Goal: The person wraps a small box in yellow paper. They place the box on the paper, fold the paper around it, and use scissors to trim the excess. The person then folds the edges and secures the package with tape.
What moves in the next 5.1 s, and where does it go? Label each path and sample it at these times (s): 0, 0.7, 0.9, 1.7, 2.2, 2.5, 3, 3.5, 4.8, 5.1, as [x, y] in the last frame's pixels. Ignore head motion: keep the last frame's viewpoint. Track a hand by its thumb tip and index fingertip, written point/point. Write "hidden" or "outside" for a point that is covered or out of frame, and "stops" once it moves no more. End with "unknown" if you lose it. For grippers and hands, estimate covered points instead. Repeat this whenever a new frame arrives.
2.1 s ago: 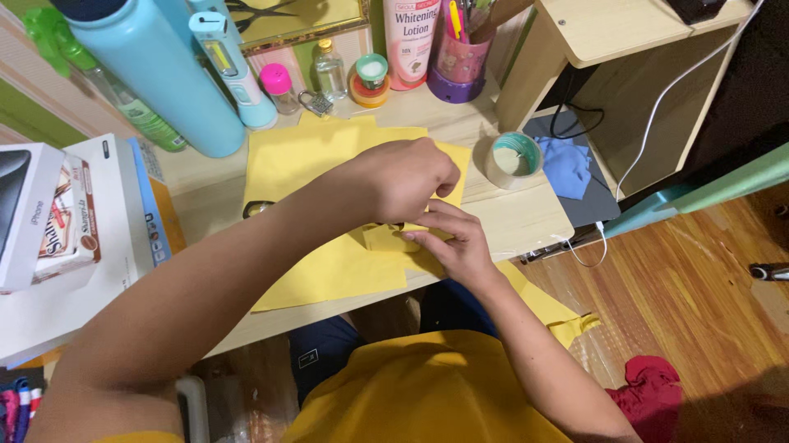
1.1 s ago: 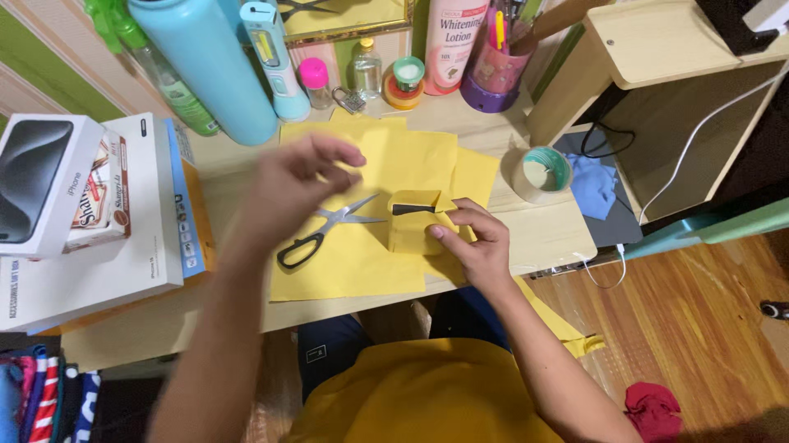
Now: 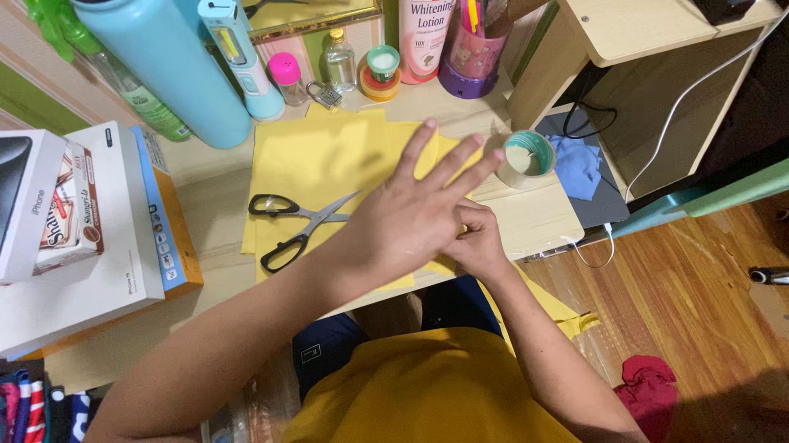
small box wrapped in yellow paper: [408, 226] [411, 230] [402, 224] [404, 222] [405, 223] [403, 227] [403, 223] [396, 221] [397, 214] [395, 211]
left hand: [438, 226]/[450, 219] [410, 217]/[403, 211] [321, 179]/[314, 170] [383, 218]/[371, 209] [398, 213]/[394, 209] [409, 192]/[397, 189] [389, 198]/[384, 187] [393, 244]/[387, 238] [394, 234]/[387, 217] [390, 229]/[388, 219]
right hand: [427, 238]/[431, 222] [420, 236]/[422, 219] [417, 235]/[422, 225] [415, 240]/[425, 222] [419, 240]/[426, 222] [419, 240]/[423, 223] [416, 240]/[422, 221] [411, 243]/[416, 224] [407, 234]/[415, 214] [404, 232]/[402, 208]

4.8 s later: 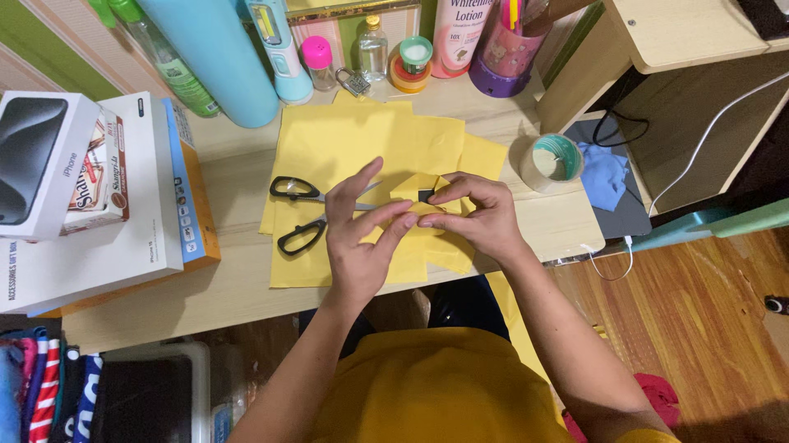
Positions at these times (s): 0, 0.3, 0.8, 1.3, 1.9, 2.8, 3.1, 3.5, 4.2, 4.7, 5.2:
left hand: [415, 222]/[410, 204] [411, 216]/[410, 206] [421, 228]/[415, 211] [400, 211]/[394, 185] [402, 201]/[402, 174] [406, 238]/[402, 205] [399, 224]/[395, 212] [406, 224]/[389, 193] [405, 213]/[403, 210] [399, 194]/[396, 188] [405, 202]/[396, 202]
right hand: [427, 223]/[436, 204] [424, 221]/[425, 197] [429, 225]/[412, 200] [435, 238]/[412, 214] [434, 233]/[412, 211] [430, 229]/[406, 203] [425, 227]/[415, 204] [443, 221]/[443, 208] [446, 217]/[443, 209] [440, 197]/[440, 191] [438, 209]/[439, 203]

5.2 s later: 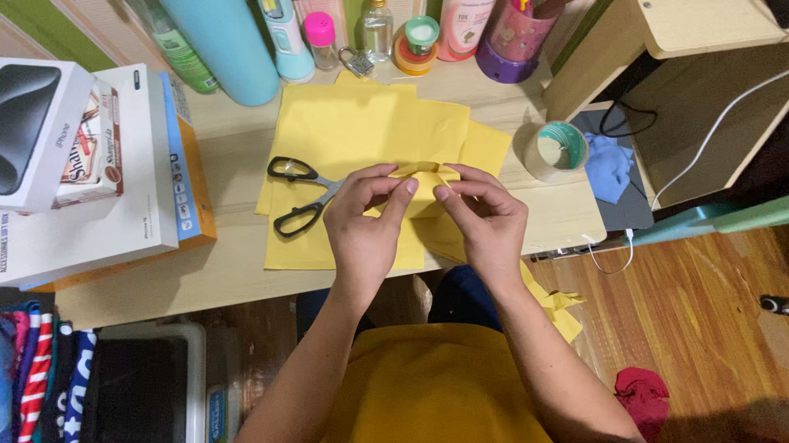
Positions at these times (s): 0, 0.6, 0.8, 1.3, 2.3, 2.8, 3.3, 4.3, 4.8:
left hand: [411, 184]/[400, 184] [411, 186]/[403, 188] [410, 188]/[401, 189] [408, 189]/[379, 170] [407, 182]/[421, 169] [403, 178]/[415, 175] [420, 180]/[406, 158] [398, 183]/[417, 169] [403, 185]/[418, 171]
right hand: [444, 194]/[445, 188] [450, 182]/[452, 174] [447, 182]/[447, 182] [446, 182]/[461, 156] [443, 184]/[434, 170] [444, 176]/[436, 172] [433, 171]/[436, 155] [431, 213]/[431, 162] [430, 200]/[434, 167]

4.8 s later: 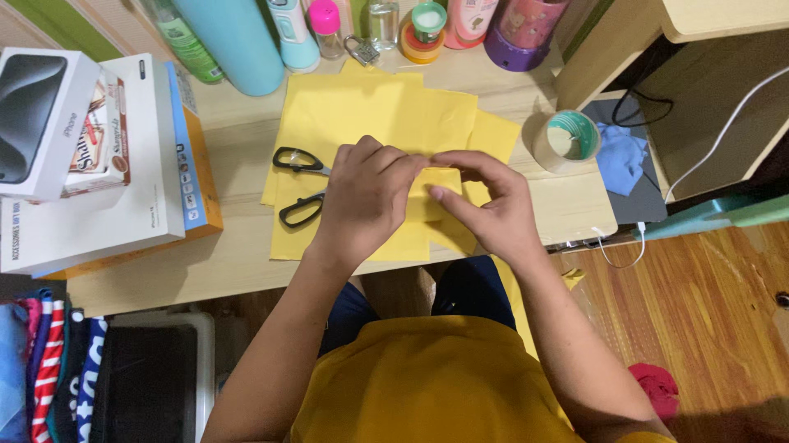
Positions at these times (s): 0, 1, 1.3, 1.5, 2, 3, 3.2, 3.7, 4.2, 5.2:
small box wrapped in yellow paper: [430, 192] [422, 196] [421, 193] [419, 192] [424, 198] [426, 212] [425, 210] [427, 213] [427, 214] [413, 201]
left hand: [407, 179]/[422, 164] [408, 179]/[421, 154] [408, 179]/[413, 170] [410, 183]/[418, 165] [409, 212]/[410, 192] [409, 199]/[411, 173] [411, 215]/[416, 183] [416, 208]/[408, 205] [415, 200]/[404, 198] [422, 188]/[404, 177]
right hand: [435, 194]/[439, 160] [437, 203]/[423, 183] [432, 200]/[436, 164] [431, 200]/[431, 176] [450, 212]/[442, 185] [439, 233]/[418, 182] [444, 217]/[436, 182] [443, 225]/[442, 205] [445, 210]/[450, 193] [432, 165]/[434, 154]

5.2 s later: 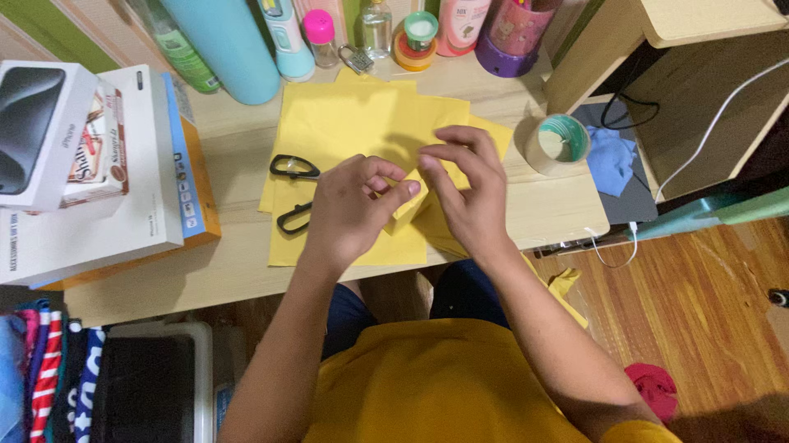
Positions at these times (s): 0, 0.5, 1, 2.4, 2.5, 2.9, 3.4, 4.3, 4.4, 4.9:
small box wrapped in yellow paper: [411, 201] [406, 186] [407, 186] [407, 194] [408, 194] [405, 193] [401, 186] stops
piece of clear tape: hidden hidden hidden hidden hidden hidden [360, 183] [398, 179] stops
left hand: [419, 187]/[402, 177] [407, 176]/[395, 178] [395, 171]/[390, 170] [489, 261]/[482, 273] [490, 261]/[483, 272] [516, 268]/[510, 275] [360, 173]/[370, 169] [401, 172]/[384, 173] [404, 177]/[390, 175] [394, 170]/[386, 170]
right hand: [429, 165]/[431, 154] [423, 241]/[410, 200] [417, 240]/[402, 198] [435, 245]/[403, 207] [435, 246]/[402, 208] [433, 245]/[403, 208] [424, 250]/[400, 193] [398, 226]/[413, 206] stops

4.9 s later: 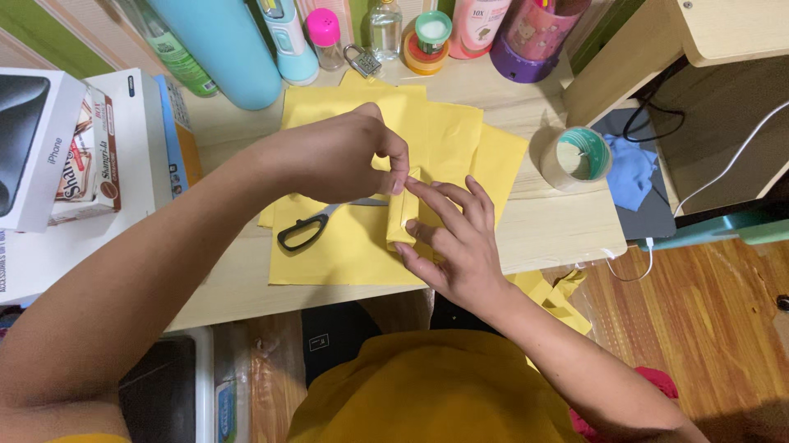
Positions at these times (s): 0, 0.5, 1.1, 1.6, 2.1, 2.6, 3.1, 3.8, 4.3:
small box wrapped in yellow paper: [403, 210] [402, 211] [401, 214] [401, 212] [401, 213] [399, 210] [403, 209] [441, 213] [504, 161]
left hand: [396, 193]/[387, 192] [401, 203]/[384, 192] [407, 212]/[395, 202] [396, 197]/[388, 190] [402, 218]/[380, 193] [398, 228]/[378, 167] [404, 239]/[395, 173] [435, 228]/[398, 185] [452, 230]/[430, 192]
right hand: [396, 249]/[413, 230] [395, 249]/[413, 231] [396, 249]/[414, 233] [396, 249]/[412, 231] [395, 250]/[413, 232] [397, 249]/[428, 211] [395, 252]/[406, 171] [461, 181]/[455, 155] [497, 176]/[534, 134]

